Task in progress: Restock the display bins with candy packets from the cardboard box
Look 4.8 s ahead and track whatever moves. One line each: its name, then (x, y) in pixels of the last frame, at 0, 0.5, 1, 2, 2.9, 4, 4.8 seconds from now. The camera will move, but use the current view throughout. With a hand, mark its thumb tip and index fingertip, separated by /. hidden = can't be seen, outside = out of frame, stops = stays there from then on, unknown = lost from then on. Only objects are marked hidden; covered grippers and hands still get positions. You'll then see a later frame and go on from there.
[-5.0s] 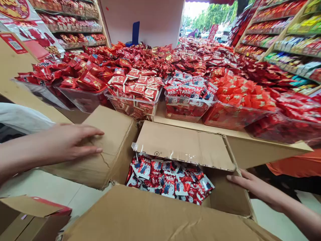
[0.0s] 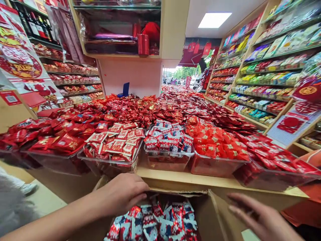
cardboard box of candy: (158, 218) (153, 204) stops
left hand: (144, 195)/(148, 195) (179, 127)/(180, 127) (173, 125)/(178, 126) (192, 109)/(190, 108) (190, 112)/(190, 107) (174, 127)/(173, 131) (174, 125)/(176, 125)
right hand: (230, 211)/(225, 201) (182, 126)/(184, 125) (183, 126)/(182, 125) (192, 111)/(192, 110) (200, 107)/(204, 106) (183, 122)/(184, 115) (182, 125)/(179, 125)

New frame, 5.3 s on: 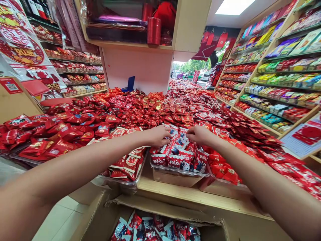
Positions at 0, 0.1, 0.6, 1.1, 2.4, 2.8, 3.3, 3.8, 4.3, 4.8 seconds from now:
left hand: (171, 143)/(169, 143) (170, 142)/(167, 143) (167, 134)/(163, 136) (167, 140)/(168, 139) (159, 127)/(165, 126) (164, 134)/(165, 131) (155, 148)/(154, 139) (153, 131)/(154, 133) (166, 129)/(167, 131) (169, 134)/(170, 130)
right hand: (187, 136)/(186, 138) (184, 139)/(183, 140) (185, 137)/(183, 135) (179, 141)/(180, 141) (183, 134)/(183, 127) (176, 130)/(177, 128) (176, 135)/(177, 134) (186, 138)/(185, 137) (181, 136)/(180, 131) (183, 137)/(184, 138)

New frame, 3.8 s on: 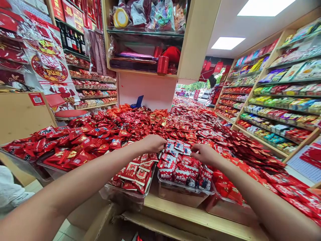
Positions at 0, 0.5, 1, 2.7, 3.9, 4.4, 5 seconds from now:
red, white and blue candy packet: hidden hidden hidden hidden (160, 136) (155, 133) (162, 144)
left hand: (163, 146)/(163, 148) (173, 145)/(174, 146) (176, 149)/(177, 146) (167, 146)/(170, 146) (157, 139)/(159, 140) (155, 138)/(158, 132) (166, 138)/(167, 141)
right hand: (192, 154)/(191, 153) (187, 152)/(186, 147) (189, 153)/(190, 154) (181, 158)/(177, 158) (175, 151)/(176, 154) (175, 154)/(176, 155) (169, 142)/(169, 144)

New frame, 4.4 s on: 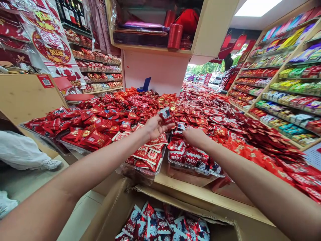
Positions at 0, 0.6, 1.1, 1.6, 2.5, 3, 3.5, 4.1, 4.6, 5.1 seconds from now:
red, white and blue candy packet: (165, 114) (172, 127) (166, 125) (166, 127) (165, 125) (160, 129) hidden hidden hidden hidden
left hand: (165, 121)/(168, 114) (177, 120)/(178, 123) (165, 120)/(166, 117) (170, 120)/(171, 122) (164, 119)/(168, 118) (162, 120)/(165, 123) (174, 141)/(180, 139) (180, 146)/(177, 139) (177, 147)/(183, 143) (179, 146)/(183, 140)
right hand: (184, 137)/(185, 138) (180, 124)/(180, 126) (186, 146)/(182, 147) (191, 148)/(201, 155) (174, 142)/(174, 136) (179, 137)/(169, 135) (184, 141)/(187, 142) (192, 145)/(182, 144) (196, 145)/(192, 146) (193, 148)/(193, 149)

